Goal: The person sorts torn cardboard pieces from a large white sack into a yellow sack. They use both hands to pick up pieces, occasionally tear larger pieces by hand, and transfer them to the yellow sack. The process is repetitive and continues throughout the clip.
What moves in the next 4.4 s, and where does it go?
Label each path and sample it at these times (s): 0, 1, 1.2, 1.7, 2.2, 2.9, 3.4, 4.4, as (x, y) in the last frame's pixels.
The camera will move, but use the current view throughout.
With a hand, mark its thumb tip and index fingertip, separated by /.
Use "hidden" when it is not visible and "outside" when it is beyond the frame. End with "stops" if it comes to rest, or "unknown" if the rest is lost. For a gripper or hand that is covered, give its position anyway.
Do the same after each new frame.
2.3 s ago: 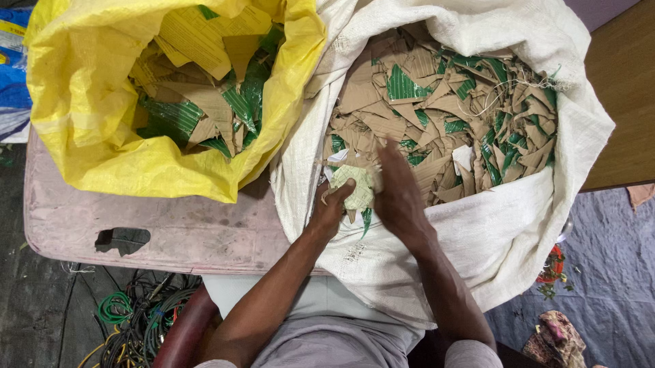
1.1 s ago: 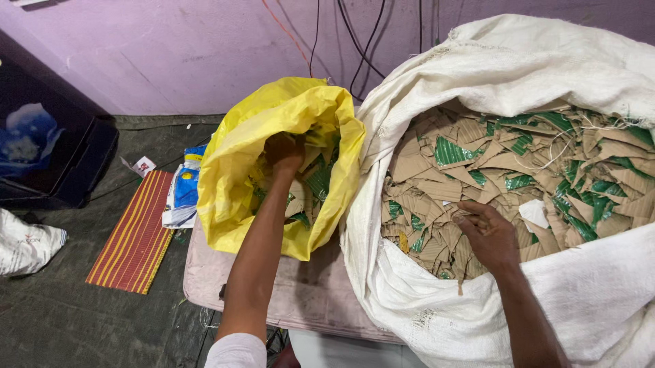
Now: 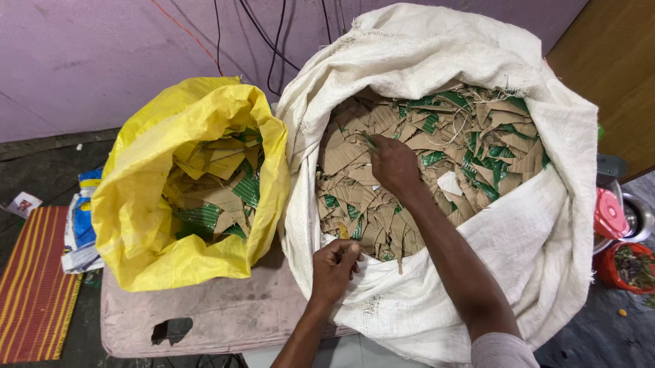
bunch of green and brown cardboard scraps: hidden (366, 173) (367, 174) (348, 193) (330, 214) (321, 221) (236, 216) hidden
left hand: (357, 245)/(362, 247) (340, 222)/(343, 214) (344, 213)/(336, 201) (342, 214)/(330, 201) (345, 215)/(350, 213) (313, 221)/(313, 207) (228, 214)/(224, 201) (201, 184)/(188, 188)
right hand: (370, 151)/(373, 135) (374, 184)/(378, 176) (373, 183)/(374, 171) (359, 193)/(361, 181) (349, 235)/(334, 207) (389, 180)/(391, 169) (389, 233)/(383, 199) (409, 169)/(415, 165)

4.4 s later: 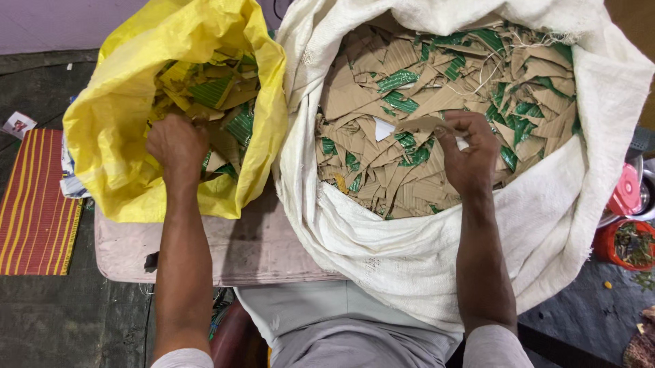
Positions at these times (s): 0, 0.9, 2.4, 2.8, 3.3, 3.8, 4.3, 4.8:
bunch of brown cardboard scraps with green strip: (422, 125) (381, 139) hidden (359, 171) (336, 164) (340, 164) (341, 166) (342, 169)
left hand: (202, 126)/(188, 129) (348, 171)/(351, 165) (371, 188)/(365, 189) (371, 182)/(375, 183) (338, 171)/(342, 163) (340, 173)/(341, 164) (336, 169)/(350, 175) (344, 173)/(356, 176)
right hand: (437, 127)/(444, 123) (386, 146)/(387, 138) (385, 173)/(388, 148) (376, 180)/(364, 161) (397, 185)/(392, 159) (399, 149)/(398, 145) (347, 194)/(347, 184) (365, 183)/(366, 185)

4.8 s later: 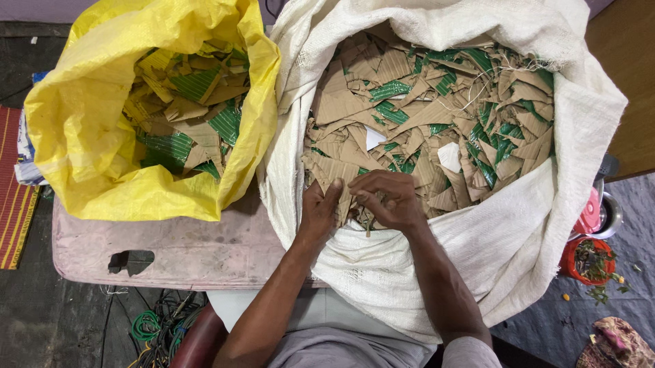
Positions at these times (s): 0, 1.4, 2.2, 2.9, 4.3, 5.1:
left hand: (337, 180)/(347, 184) (173, 54)/(164, 58) (222, 99)/(219, 93) (367, 189)/(370, 185) (345, 186)/(351, 178) (324, 183)/(344, 187)
right hand: (358, 191)/(357, 193) (391, 162)/(393, 164) (417, 149)/(439, 130) (406, 152)/(405, 142) (386, 180)/(391, 164) (348, 193)/(356, 178)

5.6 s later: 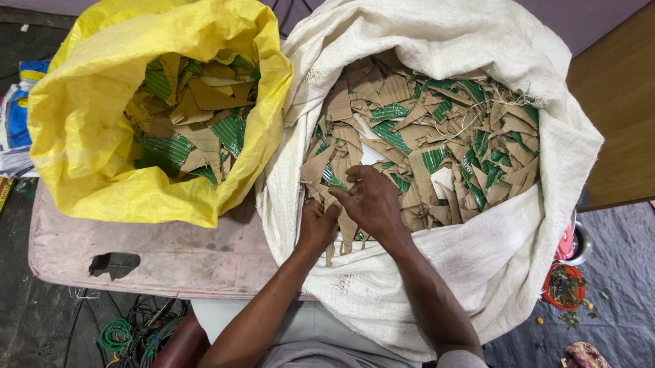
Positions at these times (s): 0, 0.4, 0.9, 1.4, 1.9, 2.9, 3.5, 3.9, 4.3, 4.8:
bunch of jagged brown cardboard scraps: (338, 210) (332, 210) (343, 209) (339, 211) (342, 212) (340, 215) (338, 209) (331, 212) (330, 205) (333, 197)
left hand: (339, 202)/(331, 214) (341, 211)/(340, 201) (342, 207)/(344, 196) (319, 186)/(330, 185) (334, 196)/(336, 193) (334, 200)/(338, 200) (331, 197)/(335, 195) (312, 190)/(327, 199) (338, 204)/(335, 185) (336, 207)/(332, 183)
right hand: (331, 192)/(349, 171) (314, 177)/(326, 145) (376, 146)/(383, 134) (376, 191)/(366, 192) (344, 161)/(353, 150) (334, 187)/(345, 157) (389, 155)/(388, 139) (331, 215)/(330, 195) (341, 226)/(340, 199) (354, 161)/(375, 145)

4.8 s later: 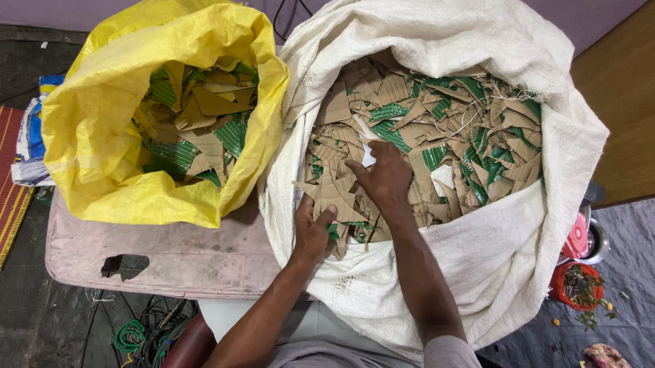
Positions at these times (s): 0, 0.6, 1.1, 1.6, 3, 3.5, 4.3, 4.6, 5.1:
bunch of jagged brown cardboard scraps: (332, 200) (319, 196) (319, 197) (310, 196) hidden hidden hidden hidden hidden
bunch of cardboard scraps with green triangle: hidden hidden hidden hidden hidden hidden (350, 168) (344, 177) (339, 185)
left hand: (334, 210)/(330, 187) (323, 202)/(314, 180) (316, 188)/(323, 190) (306, 195)/(309, 183) (184, 103)/(176, 98) (335, 172)/(335, 156) (355, 173)/(356, 176) (349, 181)/(352, 175) (344, 199)/(345, 175)
right hand: (351, 164)/(371, 148) (360, 155)/(362, 143) (329, 211)/(325, 200) (354, 219)/(348, 200) (379, 161)/(397, 137) (381, 160)/(382, 152) (366, 198)/(360, 196) (367, 193)/(366, 187) (361, 176)/(383, 148)

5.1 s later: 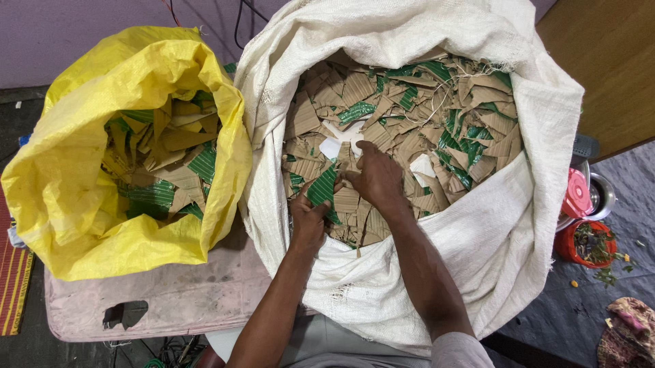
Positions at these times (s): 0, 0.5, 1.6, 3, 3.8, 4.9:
pointed corrugated cardboard piece: hidden hidden hidden (362, 147) (358, 181) (350, 145)
left hand: (331, 202)/(328, 177) (330, 202)/(324, 179) (315, 196)/(314, 183) (318, 188)/(323, 188) (314, 193)/(319, 187) (332, 198)/(329, 185)
right hand: (344, 176)/(362, 143) (340, 172)/(348, 151) (333, 182)/(342, 171) (361, 178)/(371, 139) (360, 205)/(362, 179) (345, 155)/(344, 150)

